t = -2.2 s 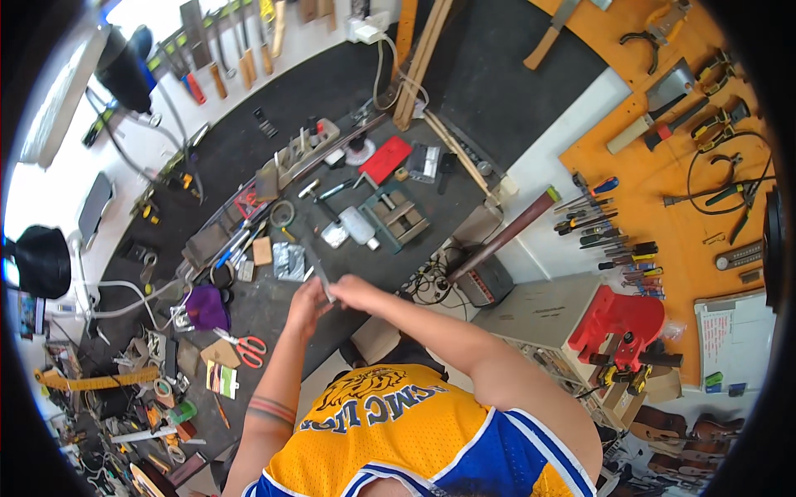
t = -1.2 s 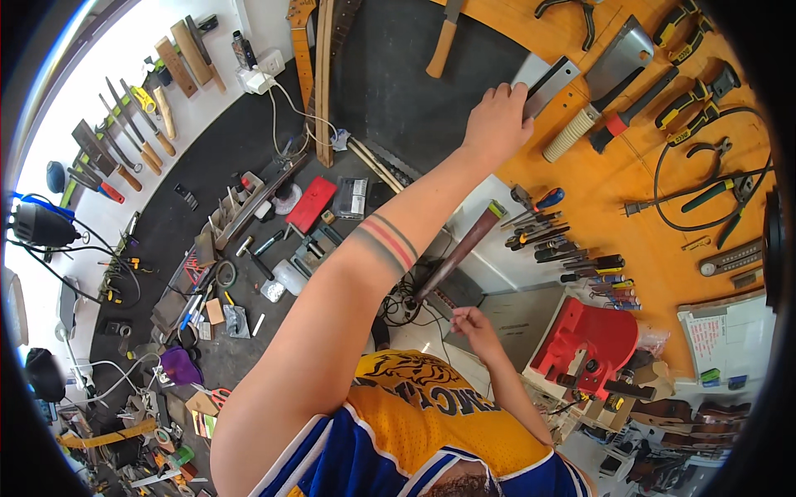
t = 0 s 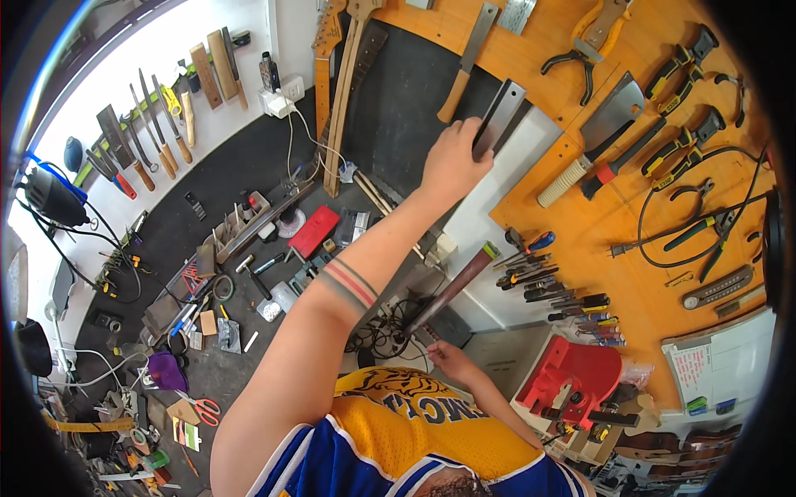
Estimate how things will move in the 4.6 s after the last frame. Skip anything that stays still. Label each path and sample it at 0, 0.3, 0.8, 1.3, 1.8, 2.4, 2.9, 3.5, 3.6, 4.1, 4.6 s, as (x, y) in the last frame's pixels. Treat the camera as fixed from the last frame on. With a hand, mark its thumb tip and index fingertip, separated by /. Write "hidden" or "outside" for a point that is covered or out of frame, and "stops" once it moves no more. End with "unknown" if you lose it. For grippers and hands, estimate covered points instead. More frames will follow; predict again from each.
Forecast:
rectangular metal sanding beam: (498, 121) (524, 40) (572, 42) (551, 34) (568, 40) (592, 69) hidden hidden hidden hidden hidden
notched metal straightedge: (425, 338) (425, 340) (422, 345) (427, 347) (423, 348) (399, 300) (407, 217) (393, 204) (395, 203) (389, 199) hidden
left hand: (489, 150)/(478, 119) (517, 86)/(500, 33) (566, 90)/(553, 31) (559, 81)/(543, 25) (579, 67)/(562, 28) (322, 389)/(322, 376) (311, 445)/(303, 438) (322, 433)/(314, 427) (323, 436)/(316, 430) (320, 438)/(313, 433) (331, 456)/(324, 453)
right hand: (429, 352)/(429, 349) (425, 356)/(425, 351) (425, 359)/(424, 353) (428, 363)/(427, 357) (422, 363)/(423, 359) (409, 304)/(410, 303) (415, 240)/(430, 235) (413, 221)/(424, 212) (416, 225)/(429, 216) (407, 220)/(419, 210) (365, 176)/(378, 167)

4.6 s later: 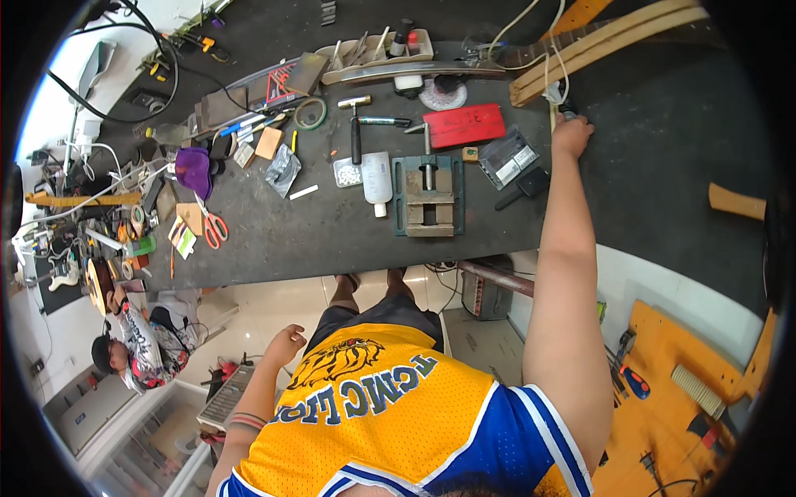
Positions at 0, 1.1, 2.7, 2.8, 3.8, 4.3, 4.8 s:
black and clear plastic packet: (507, 158) (522, 160) (292, 238) stops
green drill press vise: (428, 195) (428, 195) (427, 194) (428, 194) (456, 220) (530, 188) (543, 176)
left hand: (304, 338)/(302, 329) (334, 313)/(332, 301) (276, 251)/(272, 233) (277, 251)/(273, 233) stops
right hand: (562, 110)/(581, 115) (519, 159)/(546, 143) (447, 192)/(462, 174) (434, 199)/(449, 177) (459, 215)/(477, 198) (520, 186)/(553, 161) (467, 139)/(452, 100)

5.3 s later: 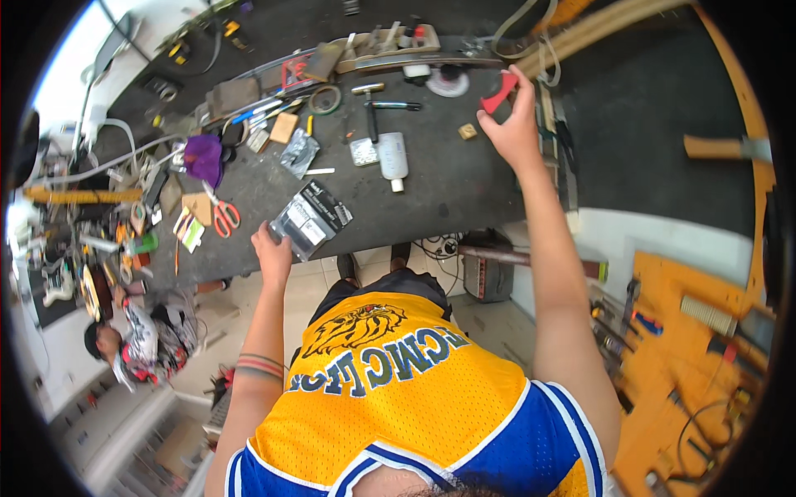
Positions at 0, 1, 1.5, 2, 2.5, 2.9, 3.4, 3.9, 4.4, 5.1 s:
flat red case: (500, 93) (504, 391) (529, 394) stops
white plastic bottle: (393, 158) (393, 158) (393, 158) (393, 158) (393, 158) (407, 148) hidden hidden hidden hidden
small clear box of white parts: (363, 152) (363, 152) (363, 152) (363, 152) (363, 152) (363, 152) (363, 152) (363, 152) (374, 166) (445, 388)
left hand: (285, 232)/(268, 219) (516, 386)/(524, 361) (539, 392)/(546, 366) (466, 369)/(475, 343) (285, 263)/(279, 249) (295, 287)/(297, 272) (324, 255)/(323, 240) (339, 235)/(339, 225) (372, 177)/(366, 157) (433, 385)/(450, 386)
right hand: (483, 111)/(505, 69) (500, 426)/(505, 436) (506, 418)/(516, 425) (468, 401)/(477, 402) (403, 239)/(403, 224) (409, 142)/(417, 133) unknown

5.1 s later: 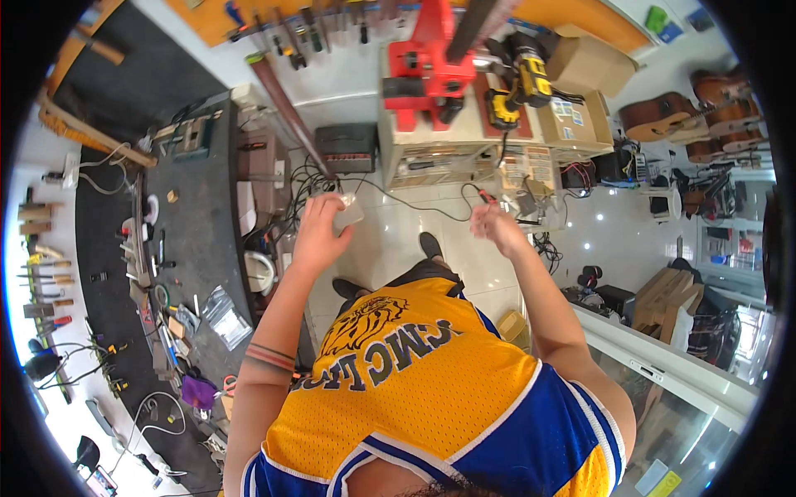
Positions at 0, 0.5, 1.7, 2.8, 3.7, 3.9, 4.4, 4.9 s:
small clear box of white parts: (347, 211) (495, 196) (529, 168) hidden hidden hidden hidden hidden
clear plastic drawer: (529, 168) (525, 184) (526, 172) hidden hidden hidden hidden hidden
small silvery plastic bag: (189, 317) (189, 317) (189, 317) (189, 317) (179, 293) (176, 267) (176, 271) (177, 275)
tan wooden block: (177, 325) (177, 325) (177, 325) (177, 325) (177, 325) (177, 325) (175, 322) (196, 318)
small grey sanding pad: (186, 345) (186, 345) (186, 345) (186, 345) (186, 345) (183, 342) (175, 323) (199, 319)
left hand: (350, 224)/(342, 206) (489, 215)/(488, 197) (532, 189)/(531, 175) (342, 346)/(333, 342) (219, 348)/(216, 350) (191, 340)/(184, 345) (183, 320)/(176, 327) (208, 314)/(201, 322)
right hand: (487, 213)/(480, 206) (519, 214)/(513, 206) (521, 209)/(518, 194) (424, 209)/(419, 205) (178, 289)/(175, 289) (168, 254)/(163, 263) (178, 288)/(176, 287) (174, 317)/(165, 305)

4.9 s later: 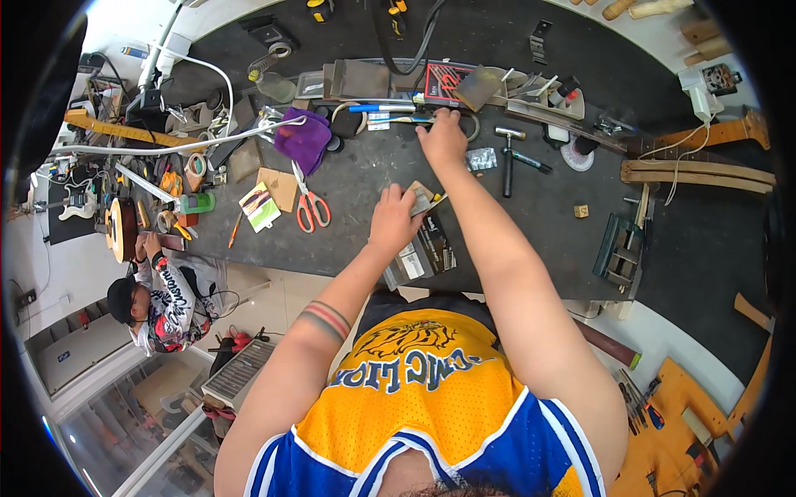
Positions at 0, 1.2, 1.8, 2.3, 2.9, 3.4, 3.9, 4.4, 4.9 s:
dark yellowish sanding block: (478, 87) (495, 142) (377, 63) (375, 71) (385, 61) (378, 71) (362, 76) hidden hidden
stack of grey sanding pads: (361, 80) (356, 78) (352, 65) (344, 73) stops
purple cloth: (302, 138) (302, 138) (302, 138) (302, 138) (316, 138) (306, 147) (299, 221) (358, 286) (323, 303)
toothbrush-style brush: (410, 121) (417, 136) stops
left hand: (420, 211)/(411, 198) (348, 79)/(311, 69) (359, 76)/(332, 49) (328, 90)/(313, 64) (304, 135)/(302, 127) (278, 165)/(271, 163) (273, 218)/(260, 230) (329, 268)/(344, 251) (285, 284)/(299, 252)
right hand: (421, 125)/(442, 112) (497, 138)/(504, 146) (368, 68)/(392, 60) (374, 79)/(388, 77) (372, 74)/(395, 64) (369, 70)/(394, 61) (347, 198)/(340, 163) (374, 264)/(365, 263) (378, 268)/(342, 280)

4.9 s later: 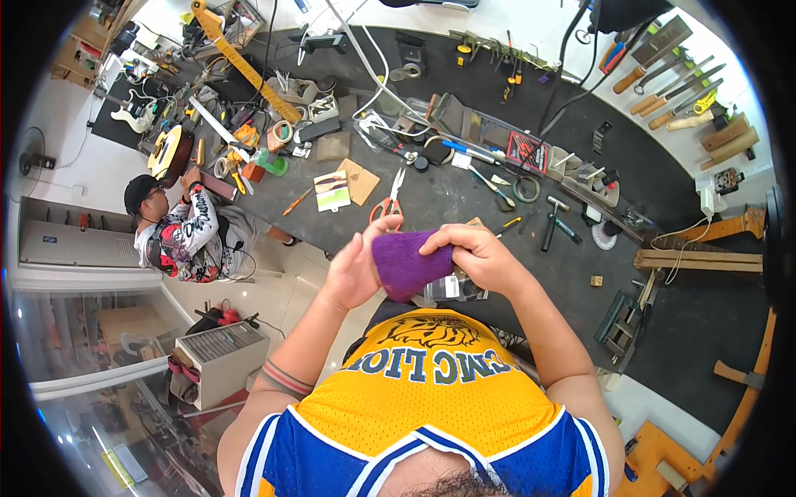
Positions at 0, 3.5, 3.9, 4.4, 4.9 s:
small silvery plastic bag: hidden (732, 330) (540, 294) (546, 250) (549, 212)
yellow and black craft knife: (507, 226) (532, 228) (583, 254) (510, 224) (497, 198)
purple cloth: (410, 262) (333, 32) stops
thin white-handled tool: hidden (599, 175) (599, 175) (566, 160) (539, 199)
left hand: (381, 238)/(399, 220) (503, 238)/(501, 228) (534, 266)/(534, 253) (477, 255)/(475, 259) (474, 226)/(481, 231)
right hand: (458, 253)/(429, 251) (761, 289)/(768, 286) (558, 255)/(552, 252) (566, 153)/(574, 161) (559, 169)/(549, 179)

